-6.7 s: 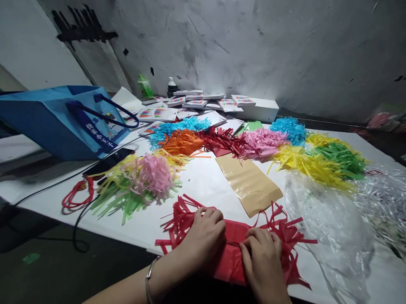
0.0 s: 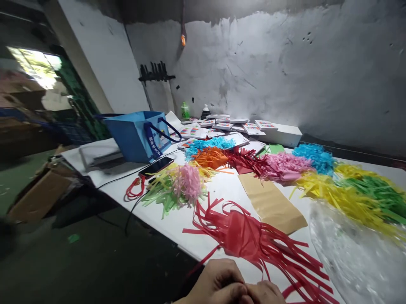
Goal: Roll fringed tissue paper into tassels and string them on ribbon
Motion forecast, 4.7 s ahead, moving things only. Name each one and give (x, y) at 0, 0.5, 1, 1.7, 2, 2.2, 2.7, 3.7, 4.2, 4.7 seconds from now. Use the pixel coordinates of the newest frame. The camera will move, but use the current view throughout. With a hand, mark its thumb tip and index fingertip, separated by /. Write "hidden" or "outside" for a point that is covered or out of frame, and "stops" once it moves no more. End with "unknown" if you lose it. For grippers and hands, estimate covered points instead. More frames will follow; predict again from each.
red fringed tissue paper tassel: (232, 291) (189, 216) (172, 174) stops
red fringed tissue paper tassel: (243, 236) (238, 233) (252, 250) (255, 259) (251, 251) (250, 248) (248, 243) (251, 266) (252, 281) (254, 276)
left hand: (247, 285)/(240, 295) (183, 174)/(184, 179) (245, 242)/(248, 222) (236, 269)/(243, 274) (236, 239)/(236, 247) (235, 235)/(233, 242) (230, 228)/(230, 233) (234, 254)/(234, 262) (241, 282)/(240, 287) (243, 273)/(244, 281)

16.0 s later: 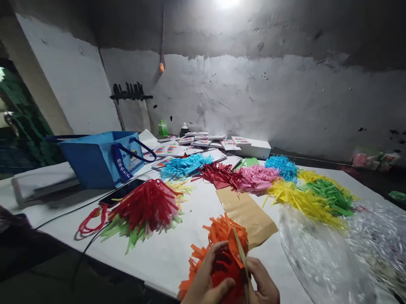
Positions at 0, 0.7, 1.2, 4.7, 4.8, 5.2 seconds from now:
stack of orange fringed tissue paper: (221, 258) (221, 269) (220, 278) (208, 172) stops
orange fringed tissue paper sheet: hidden hidden hidden (268, 268) (292, 266) (253, 267)
pale green paper strip: hidden (244, 260) hidden (230, 225) stops
left hand: (230, 271)/(228, 241) (222, 258)/(223, 242) (221, 269)/(228, 264) unknown

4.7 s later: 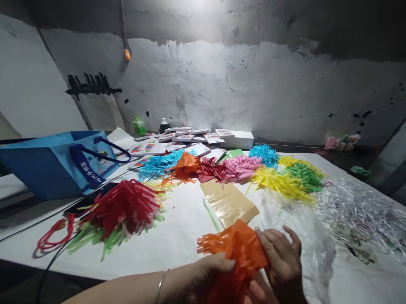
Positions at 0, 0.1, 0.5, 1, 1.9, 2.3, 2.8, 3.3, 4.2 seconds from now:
orange fringed tissue paper sheet: (241, 249) (261, 243) (232, 250) (220, 256) (219, 264) (222, 265) (217, 263) (215, 270) (215, 269)
right hand: (270, 249)/(258, 230) (298, 245)/(285, 225) (247, 274)/(237, 263) (230, 288)/(224, 276) (236, 263)/(229, 268) (235, 249)/(232, 242) (226, 260)/(219, 257) (230, 252)/(229, 261) (229, 266)/(226, 271)

